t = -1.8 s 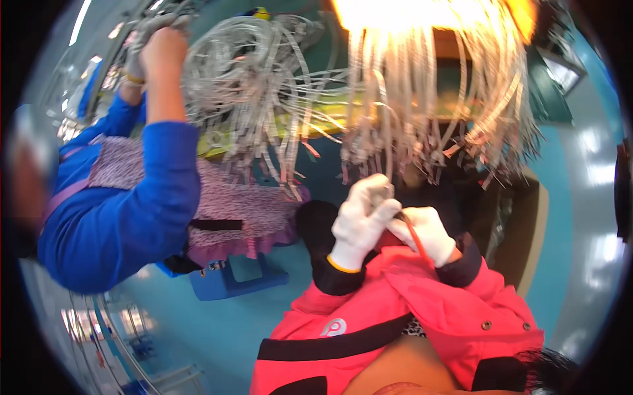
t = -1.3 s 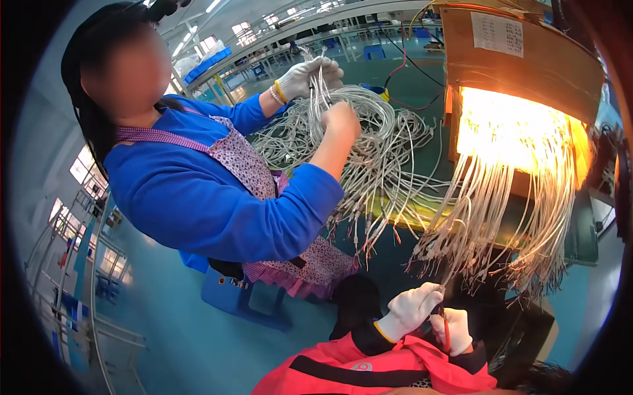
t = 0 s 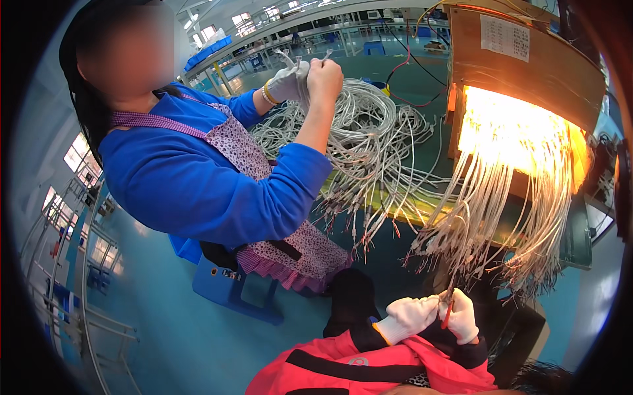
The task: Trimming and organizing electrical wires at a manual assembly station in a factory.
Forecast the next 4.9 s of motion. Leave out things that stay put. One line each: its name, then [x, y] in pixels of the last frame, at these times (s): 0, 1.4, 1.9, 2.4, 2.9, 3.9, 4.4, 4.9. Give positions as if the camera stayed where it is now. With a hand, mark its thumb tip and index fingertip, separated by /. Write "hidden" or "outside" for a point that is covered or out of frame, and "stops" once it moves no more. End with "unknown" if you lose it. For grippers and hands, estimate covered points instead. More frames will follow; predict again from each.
red-handled scissors: [449, 302] [364, 62] [404, 87] [441, 262] [456, 293] [455, 300] [442, 292] [429, 291]
grey cable with connector: [453, 269] [425, 196] [426, 196] [450, 225] [459, 250] [455, 261] [450, 257] [438, 253]
left hand: [433, 306]/[434, 300] [412, 209]/[409, 211] [409, 206]/[410, 208] [427, 249]/[428, 246] [444, 288]/[442, 278] [444, 290]/[440, 304] [435, 288]/[428, 288] [422, 285]/[425, 291]
right hand: [437, 304]/[439, 301] [352, 64]/[382, 65] [386, 89]/[415, 94] [432, 254]/[432, 257] [448, 286]/[445, 287] [444, 306]/[449, 304] [435, 294]/[443, 296] [426, 295]/[433, 289]

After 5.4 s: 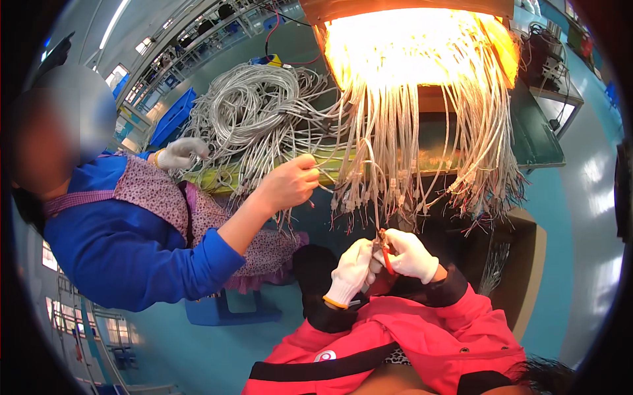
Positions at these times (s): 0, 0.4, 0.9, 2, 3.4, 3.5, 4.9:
red-handled scissors: [384, 249] [390, 251] [383, 254] [385, 259] [382, 236] [381, 239] [392, 264]
grey cable with connector: [377, 207] [381, 208] [373, 213] [372, 212] [369, 206] [366, 210] [378, 230]
left hand: [366, 243]/[377, 250] [372, 244]/[382, 253] [377, 251]/[382, 264] [365, 265]/[382, 267] [374, 249]/[385, 246] [372, 248]/[384, 245] [374, 270]/[378, 253]
right hand: [374, 257]/[380, 248] [379, 256]/[384, 247] [383, 264]/[390, 253] [394, 264]/[386, 252] [381, 246]/[387, 231] [381, 249]/[387, 233] [380, 267]/[377, 263]

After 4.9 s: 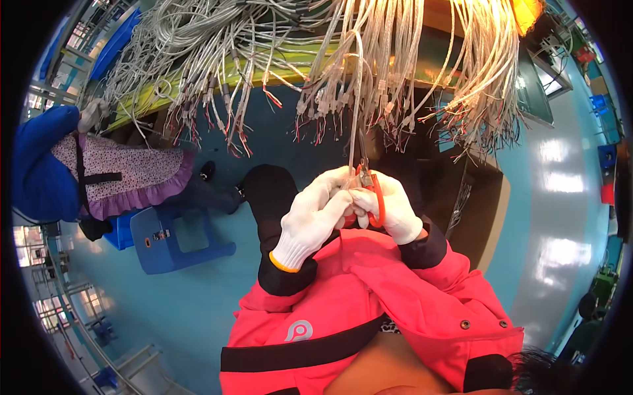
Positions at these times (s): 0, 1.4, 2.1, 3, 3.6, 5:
red-handled scissors: [370, 188] [301, 116] [331, 144] [342, 151] [349, 152] [384, 93]
grey cable with connector: [353, 143] [276, 124] [286, 115] [295, 117] [308, 119] hidden
left hand: [347, 194]/[351, 173] [242, 115]/[259, 96] [240, 95]/[276, 77] [253, 103]/[282, 91] [267, 110]/[291, 96] [273, 147]/[287, 123]
right hand: [355, 190]/[351, 186] [294, 131]/[300, 113] [316, 128]/[363, 173] [306, 161]/[344, 160] [314, 166]/[358, 152] [357, 99]/[384, 112]

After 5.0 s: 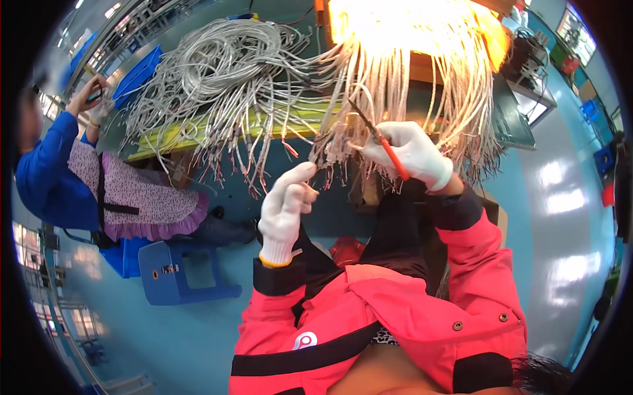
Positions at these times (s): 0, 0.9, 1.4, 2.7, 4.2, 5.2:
red-handled scissors: [383, 143] [344, 169] [345, 173] [435, 216] [390, 257] [384, 259]
grey cable with dark sleeve: hidden hidden hidden [369, 179] [382, 181] [378, 186]
left hand: [296, 187]/[305, 169] [466, 235]/[484, 222] [374, 212]/[369, 204] [368, 202]/[364, 211] [367, 195]/[385, 212] [362, 200]/[379, 231]
right hand: [362, 149]/[383, 158] [349, 184]/[352, 173] [350, 185]/[351, 171] [446, 227]/[430, 240] [399, 249]/[392, 279] [393, 246]/[378, 276]

